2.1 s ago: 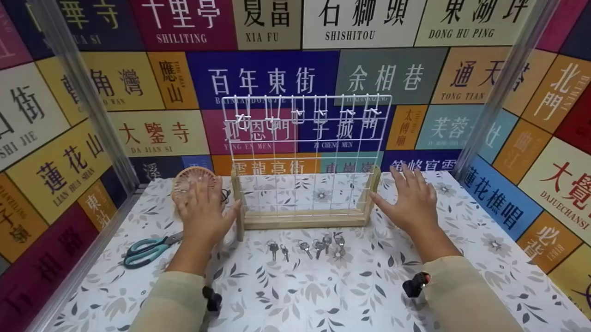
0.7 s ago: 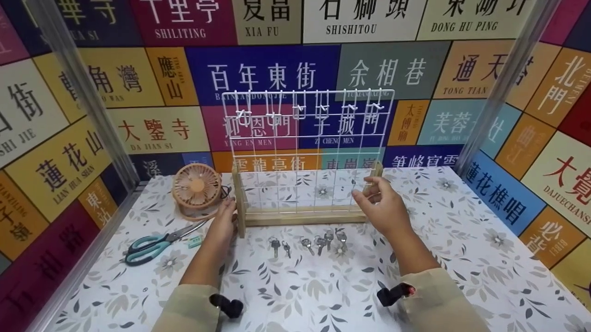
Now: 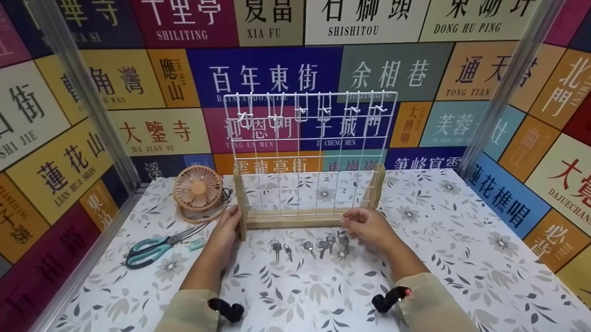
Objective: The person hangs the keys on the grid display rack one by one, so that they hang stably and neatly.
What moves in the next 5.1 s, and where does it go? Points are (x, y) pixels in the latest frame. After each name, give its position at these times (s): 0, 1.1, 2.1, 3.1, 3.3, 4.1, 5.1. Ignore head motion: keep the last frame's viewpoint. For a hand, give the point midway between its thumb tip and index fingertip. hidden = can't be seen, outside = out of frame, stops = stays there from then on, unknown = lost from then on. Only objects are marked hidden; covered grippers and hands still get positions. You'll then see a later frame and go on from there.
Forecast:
silver key with ring: (344, 242) (344, 241) (344, 244) (314, 211) (298, 205) (263, 169) (245, 132)
right hand: (348, 214) (347, 231) (348, 230) (322, 199) (307, 191) (269, 152) (250, 121)

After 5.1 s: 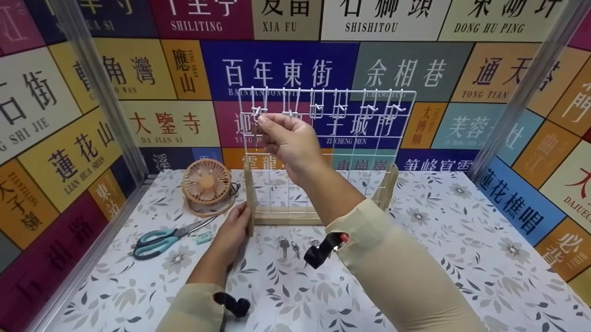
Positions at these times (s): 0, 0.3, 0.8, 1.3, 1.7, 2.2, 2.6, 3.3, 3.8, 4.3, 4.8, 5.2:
silver key with ring: (339, 241) (339, 241) (339, 241) (339, 241) (339, 241) (339, 241) (339, 241) (339, 241) (339, 244) (339, 245) (342, 237) (337, 225)
right hand: (265, 116) (272, 120) (295, 149) (331, 173) (347, 186) (346, 204) (346, 216) (345, 230) (345, 232) (349, 233) (348, 224) (343, 209)

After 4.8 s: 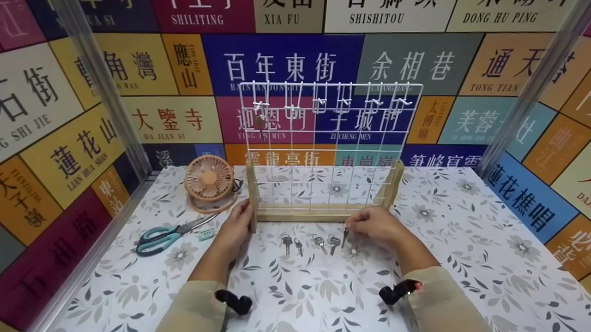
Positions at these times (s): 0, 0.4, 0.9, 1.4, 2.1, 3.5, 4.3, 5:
silver key with ring: (345, 234) (341, 222) (328, 206) (309, 180) (294, 124) (294, 119) stops
right hand: (352, 221) (347, 206) (337, 194) (315, 163) (302, 110) (341, 177) (346, 196) (337, 224)

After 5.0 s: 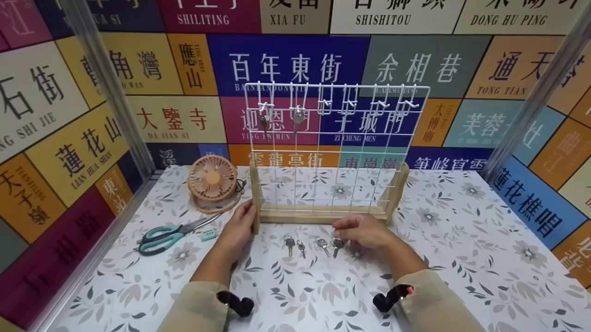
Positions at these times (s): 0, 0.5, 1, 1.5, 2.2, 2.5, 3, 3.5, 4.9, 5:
silver key with ring: (337, 246) (336, 248) (336, 245) (332, 223) (336, 167) (335, 136) (330, 121) (329, 121) (324, 114) (324, 114)
right hand: (340, 226) (338, 235) (340, 231) (341, 213) (344, 151) (342, 123) (341, 106) (340, 104) (327, 200) (326, 205)

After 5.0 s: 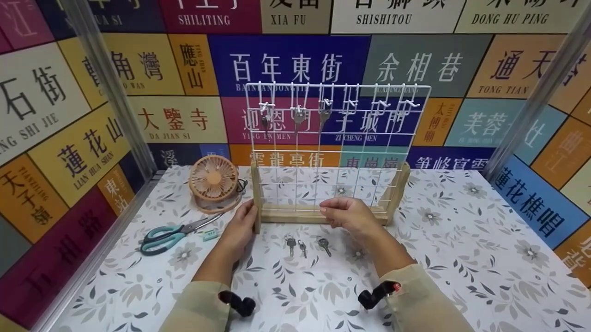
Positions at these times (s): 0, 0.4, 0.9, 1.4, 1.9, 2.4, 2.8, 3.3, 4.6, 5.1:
silver key with ring: (324, 245) (324, 245) (326, 247) (326, 247) (325, 249) (325, 252) (316, 248) (323, 223) (356, 120) (353, 118)
right hand: (327, 205) (325, 222) (324, 233) (324, 238) (326, 241) (327, 240) (328, 236) (331, 213) (366, 103) (363, 104)

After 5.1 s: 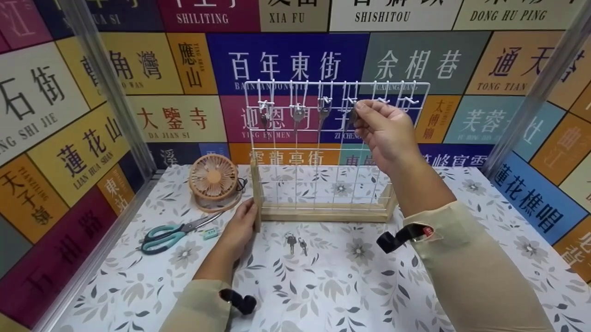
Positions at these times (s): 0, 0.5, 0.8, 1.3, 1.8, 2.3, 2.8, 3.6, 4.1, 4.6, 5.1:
small silver key with ring: (303, 245) (303, 245) (303, 245) (303, 245) (303, 245) (303, 245) (303, 246) (303, 246) (304, 236) (324, 206) (367, 151)
right hand: (362, 101) (357, 124) (342, 150) (320, 186) (313, 207) (308, 228) (307, 237) (307, 236) (310, 226) (332, 194) (373, 139)

